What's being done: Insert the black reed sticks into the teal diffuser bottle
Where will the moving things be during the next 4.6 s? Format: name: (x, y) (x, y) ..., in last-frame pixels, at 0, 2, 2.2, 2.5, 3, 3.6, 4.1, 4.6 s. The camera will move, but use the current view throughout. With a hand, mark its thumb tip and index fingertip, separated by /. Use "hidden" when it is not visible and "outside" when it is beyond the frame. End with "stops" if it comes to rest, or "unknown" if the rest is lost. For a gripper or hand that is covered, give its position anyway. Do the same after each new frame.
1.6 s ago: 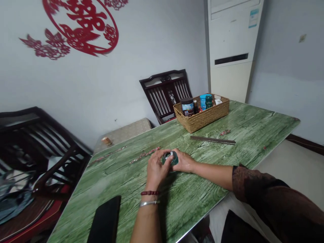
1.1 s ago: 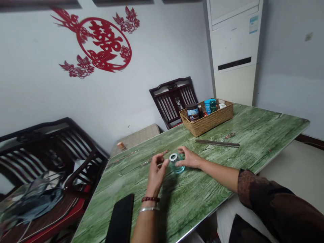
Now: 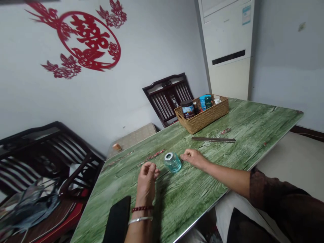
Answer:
silver ring cap: (169, 157) (168, 157) (168, 157) (168, 156) (158, 155) (154, 168) stops
left hand: (155, 163)/(153, 166) (151, 158)/(158, 149) (155, 157)/(160, 149) (167, 160)/(161, 148) (161, 158)/(155, 155) (158, 164)/(154, 157) (178, 164)/(169, 152) (177, 164)/(171, 152)
right hand: (179, 156)/(185, 159) (172, 175)/(170, 156) (172, 175)/(170, 156) (172, 175)/(171, 157) (172, 175)/(171, 156) (172, 175)/(170, 156) (177, 171)/(171, 153) (214, 141)/(213, 136)

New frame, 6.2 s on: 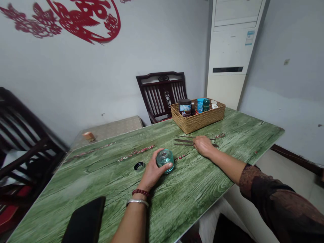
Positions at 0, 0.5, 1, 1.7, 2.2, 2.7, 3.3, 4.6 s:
black reed stick: hidden (187, 136) (166, 129) (154, 132) (154, 132) (154, 132) (154, 132) hidden
black reed stick: hidden hidden hidden hidden hidden (194, 141) (190, 135) (157, 134)
right hand: (194, 145)/(194, 145) (191, 138)/(189, 138) (165, 130)/(167, 129) (197, 138)/(195, 140) (196, 144)/(195, 145) (196, 142)/(195, 143) (194, 136)/(191, 135) (189, 131)/(188, 134)

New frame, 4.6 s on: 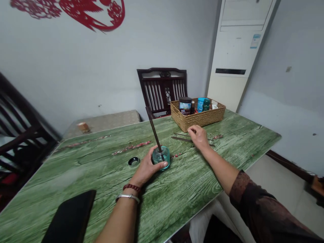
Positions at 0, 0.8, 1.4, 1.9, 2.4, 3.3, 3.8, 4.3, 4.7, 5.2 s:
black reed stick: hidden (192, 142) (192, 145) (191, 134) (175, 113) (155, 130) hidden hidden hidden hidden
black reed stick: hidden hidden hidden hidden hidden hidden (193, 141) (192, 144) (194, 141) (180, 108)
right hand: (188, 130)/(186, 132) (190, 141)/(190, 142) (191, 144)/(191, 145) (186, 133)/(184, 132) (170, 118)/(174, 115) (192, 134)/(191, 136) (192, 142)/(191, 141) (191, 144)/(191, 144) (190, 139)/(190, 141) (174, 116)/(177, 116)

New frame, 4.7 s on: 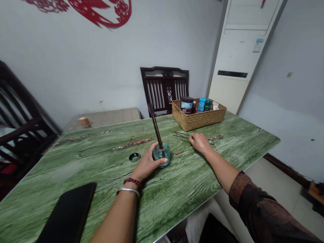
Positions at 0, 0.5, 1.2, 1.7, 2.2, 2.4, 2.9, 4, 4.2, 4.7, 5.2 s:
black reed stick: (193, 140) (183, 106) (161, 126) (168, 127) (168, 127) (168, 127) (168, 127) (168, 127) hidden hidden hidden
black reed stick: hidden hidden hidden (193, 139) (193, 141) (192, 143) (190, 147) (170, 120) (164, 125) (149, 126) (149, 126)
right hand: (190, 139)/(190, 140) (177, 114)/(180, 114) (160, 133)/(161, 133) (192, 131)/(190, 131) (191, 141)/(191, 140) (191, 142)/(191, 141) (189, 145)/(189, 147) (167, 117)/(170, 115) (161, 122)/(164, 120) (187, 125)/(184, 125) (193, 139)/(194, 137)

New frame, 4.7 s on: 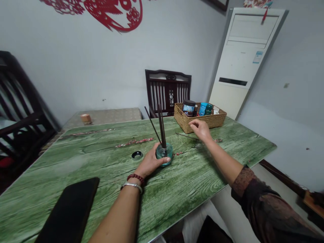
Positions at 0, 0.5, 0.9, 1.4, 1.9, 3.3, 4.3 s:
teal glass diffuser bottle: (165, 154) (164, 154) (164, 154) (164, 154) (164, 154) (164, 143) (174, 127)
black reed stick: (195, 138) (195, 140) (195, 143) (194, 122) (172, 122) hidden hidden
left hand: (170, 159)/(166, 145) (170, 159)/(165, 146) (170, 159)/(165, 146) (170, 159)/(166, 146) (170, 159)/(166, 145) (167, 145)/(160, 138) (151, 137)/(142, 123)
right hand: (190, 127)/(187, 127) (194, 141)/(195, 140) (196, 143)/(196, 143) (194, 127)/(194, 125) (170, 123)/(173, 121) (181, 145)/(179, 144) (192, 127)/(189, 117)

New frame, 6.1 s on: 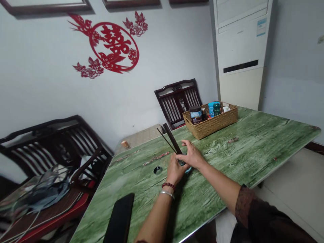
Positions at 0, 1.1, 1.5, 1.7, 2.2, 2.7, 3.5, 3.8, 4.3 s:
teal glass diffuser bottle: hidden (187, 168) (187, 168) (187, 168) (181, 165) (179, 166) stops
silver ring cap: (158, 170) (160, 169) (162, 156) (176, 157) (177, 160) stops
bunch of black reed sticks: (173, 140) (211, 145) (211, 146) (213, 149) stops
right hand: (177, 157)/(181, 144) (212, 146)/(214, 146) (209, 149)/(211, 144) (197, 173)/(192, 157) (179, 178)/(178, 161) (177, 177)/(176, 161) stops

